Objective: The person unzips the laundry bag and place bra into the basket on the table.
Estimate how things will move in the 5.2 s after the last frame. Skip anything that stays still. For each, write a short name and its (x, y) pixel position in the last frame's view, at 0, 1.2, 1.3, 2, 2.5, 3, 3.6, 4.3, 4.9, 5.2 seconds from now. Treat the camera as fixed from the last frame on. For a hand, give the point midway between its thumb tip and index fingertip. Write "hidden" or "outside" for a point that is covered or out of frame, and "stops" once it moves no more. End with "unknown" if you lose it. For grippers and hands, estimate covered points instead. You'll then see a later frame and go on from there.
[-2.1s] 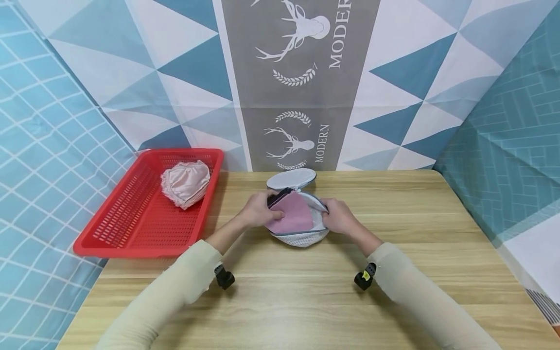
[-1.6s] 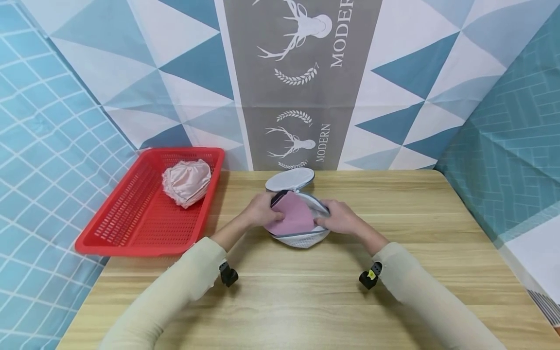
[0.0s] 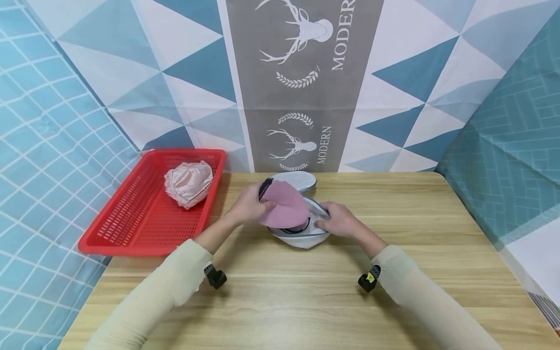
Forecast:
pink bra with black trim: (284, 205) (279, 194) (279, 193) (271, 193) (264, 192) (255, 192) (243, 187) (229, 186) (214, 184) (211, 183)
left hand: (269, 195) (264, 186) (263, 185) (255, 183) (248, 184) (241, 184) (229, 180) (214, 180) (198, 181) (195, 180)

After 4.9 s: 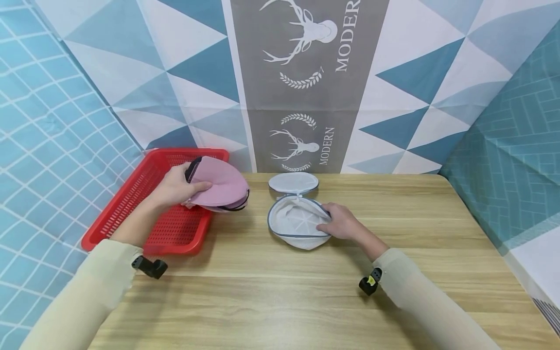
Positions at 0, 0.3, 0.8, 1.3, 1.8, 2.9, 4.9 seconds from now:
pink bra with black trim: (217, 184) (213, 183) (207, 177) (204, 171) (200, 169) (185, 164) (186, 167)
left hand: (201, 180) (198, 179) (193, 174) (190, 167) (185, 165) (162, 158) (166, 166)

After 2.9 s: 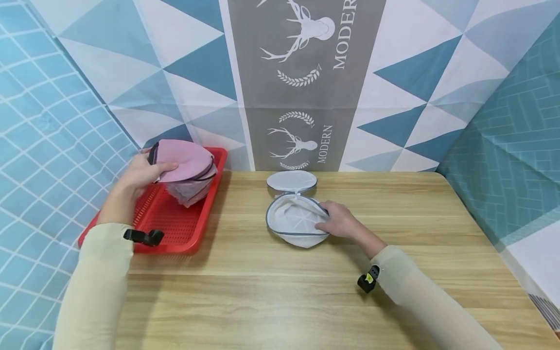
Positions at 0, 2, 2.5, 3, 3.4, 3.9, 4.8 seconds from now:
pink bra with black trim: (183, 162) (184, 166) (186, 167) (187, 171) (188, 172) stops
left hand: (159, 157) (163, 165) (161, 169) (165, 173) (162, 172) (159, 173) (153, 172)

